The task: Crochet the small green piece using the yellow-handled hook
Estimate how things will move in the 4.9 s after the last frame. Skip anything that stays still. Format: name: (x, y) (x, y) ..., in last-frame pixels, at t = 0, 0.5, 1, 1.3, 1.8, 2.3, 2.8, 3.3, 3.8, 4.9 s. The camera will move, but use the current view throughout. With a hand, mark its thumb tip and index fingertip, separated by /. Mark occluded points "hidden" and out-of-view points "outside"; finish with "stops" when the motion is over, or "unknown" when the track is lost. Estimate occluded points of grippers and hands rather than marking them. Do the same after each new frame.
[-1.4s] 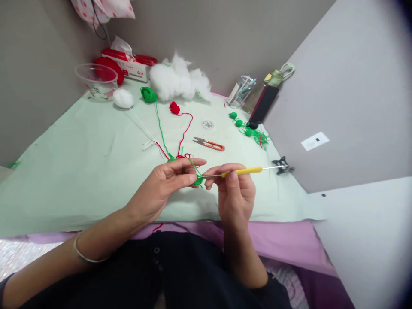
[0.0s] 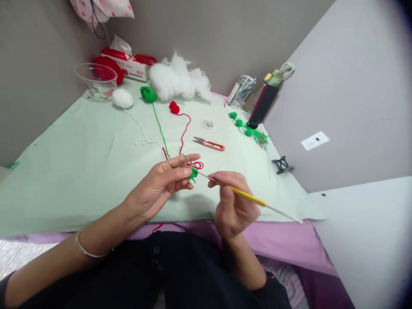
yellow-handled crochet hook: (247, 196) (219, 208) (238, 175) (245, 176) (245, 198) (222, 206) (242, 174) (251, 200) (244, 172) (248, 192)
small green crochet piece: (194, 174) (195, 178) (201, 178) (200, 180) (196, 175) (199, 181) (202, 178) (200, 181) (201, 180) (196, 176)
left hand: (198, 172)/(203, 160) (202, 173)/(207, 161) (205, 178)/(207, 160) (201, 175)/(205, 163) (201, 172)/(205, 163) (202, 172)/(208, 162) (204, 178)/(208, 162) (203, 176)/(207, 162) (202, 176)/(207, 164) (200, 172)/(204, 160)
right hand: (220, 184)/(211, 176) (205, 183)/(199, 174) (222, 171)/(213, 169) (230, 174)/(219, 172) (218, 186)/(209, 176) (206, 183)/(202, 174) (227, 171)/(217, 169) (224, 189)/(214, 182) (234, 170)/(222, 171) (227, 184)/(217, 176)

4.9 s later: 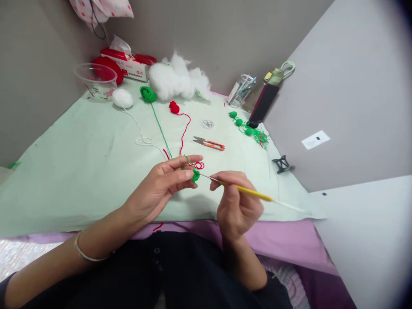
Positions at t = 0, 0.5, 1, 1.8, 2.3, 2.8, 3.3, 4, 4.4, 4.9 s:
yellow-handled crochet hook: (248, 191) (220, 207) (249, 182) (250, 185) (250, 187) (246, 175) (239, 181) (236, 186) (232, 194) (237, 189)
small green crochet piece: (196, 176) (197, 181) (195, 174) (196, 178) (196, 177) (200, 184) (202, 185) (204, 184) (201, 180) (202, 178)
left hand: (200, 172)/(204, 160) (201, 172)/(207, 163) (201, 169)/(198, 168) (203, 172)/(199, 172) (200, 173)/(199, 173) (206, 178)/(204, 180) (206, 182)/(201, 170) (208, 181)/(200, 153) (206, 179)/(199, 151) (206, 180)/(197, 146)
right hand: (227, 184)/(217, 176) (206, 184)/(200, 177) (230, 176)/(221, 173) (228, 177)/(220, 173) (228, 180)/(217, 176) (231, 174)/(221, 175) (223, 177)/(213, 178) (211, 184)/(208, 178) (205, 187)/(202, 182) (212, 180)/(208, 175)

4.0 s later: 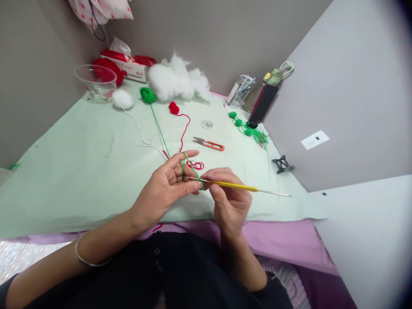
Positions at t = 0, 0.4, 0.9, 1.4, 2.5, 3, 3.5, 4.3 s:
yellow-handled crochet hook: (236, 186) (231, 194) (236, 189) (245, 177) (250, 196) (239, 196) (240, 183) (240, 190)
small green crochet piece: (203, 185) (200, 180) (202, 179) (201, 181) (196, 175) (199, 178) (200, 179) (199, 184)
left hand: (207, 182)/(199, 154) (205, 180)/(199, 152) (206, 180)/(196, 147) (204, 176)/(200, 150) (201, 173)/(203, 157) (202, 172)/(207, 163) (204, 180)/(203, 153) (205, 178)/(207, 159)
right hand: (210, 184)/(207, 179) (205, 187)/(201, 182) (212, 180)/(207, 175) (231, 173)/(219, 174) (225, 183)/(212, 177) (214, 183)/(208, 174) (219, 177)/(210, 174) (216, 179)/(207, 177)

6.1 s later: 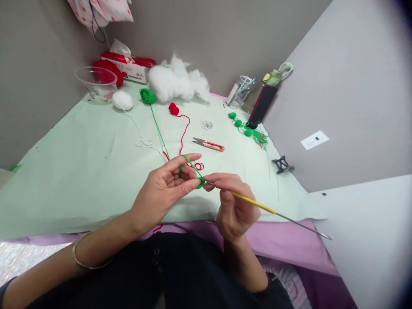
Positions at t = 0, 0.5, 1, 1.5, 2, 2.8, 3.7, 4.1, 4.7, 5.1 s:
yellow-handled crochet hook: (252, 202) (248, 189) (249, 187) (242, 173) (248, 204) (238, 194) (237, 184) (242, 177) (240, 186) (239, 174)
small green crochet piece: (200, 183) (198, 181) (194, 173) (201, 182) (200, 183) (199, 183) (202, 181) (196, 179) (200, 181) (201, 182)
left hand: (204, 180)/(202, 157) (204, 175)/(206, 159) (200, 172)/(205, 162) (204, 180)/(205, 159) (205, 179)/(204, 160) (205, 179)/(205, 159) (206, 179)/(207, 160) (202, 179)/(210, 163) (206, 181)/(206, 160) (203, 176)/(207, 162)
right hand: (222, 190)/(212, 186) (226, 181)/(214, 178) (223, 179)/(213, 172) (228, 172)/(218, 173) (219, 191)/(209, 184) (209, 184)/(202, 177) (216, 178)/(210, 173) (228, 174)/(220, 173) (218, 178)/(211, 175) (230, 171)/(221, 174)

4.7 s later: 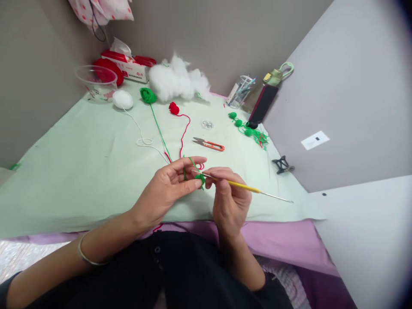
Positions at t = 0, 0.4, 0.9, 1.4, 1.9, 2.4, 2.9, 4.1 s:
yellow-handled crochet hook: (241, 185) (241, 174) (255, 193) (250, 201) (215, 221) (243, 188) (240, 182) (234, 217)
right hand: (219, 178)/(212, 174) (231, 170)/(222, 174) (230, 185)/(219, 182) (222, 190)/(209, 185) (202, 193)/(197, 185) (214, 180)/(205, 174) (220, 176)/(211, 173) (203, 194)/(198, 183)

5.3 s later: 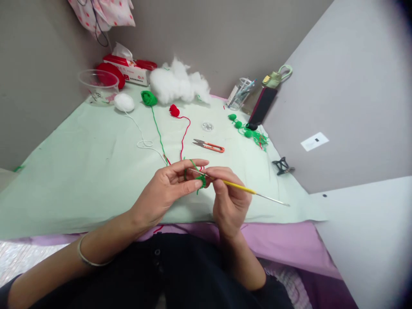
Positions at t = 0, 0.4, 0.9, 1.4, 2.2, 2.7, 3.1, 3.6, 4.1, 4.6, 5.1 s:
yellow-handled crochet hook: (238, 186) (243, 175) (236, 211) (236, 196) (241, 181) (254, 186) (254, 199) (252, 209) (253, 204) (238, 209) (250, 187)
left hand: (208, 181)/(210, 163) (203, 179)/(208, 165) (207, 182)/(206, 161) (207, 182)/(210, 165) (207, 180)/(209, 162) (203, 178)/(207, 165) (203, 178)/(206, 164) (203, 178)/(202, 153) (201, 177)/(201, 154) (204, 182)/(202, 158) (202, 177)/(203, 153)
right hand: (214, 178)/(207, 174) (231, 174)/(219, 175) (206, 193)/(201, 182) (215, 182)/(205, 178) (221, 177)/(215, 172) (230, 182)/(221, 178) (227, 189)/(217, 183) (222, 194)/(211, 185) (225, 193)/(217, 185) (213, 193)/(204, 186) (227, 181)/(216, 179)

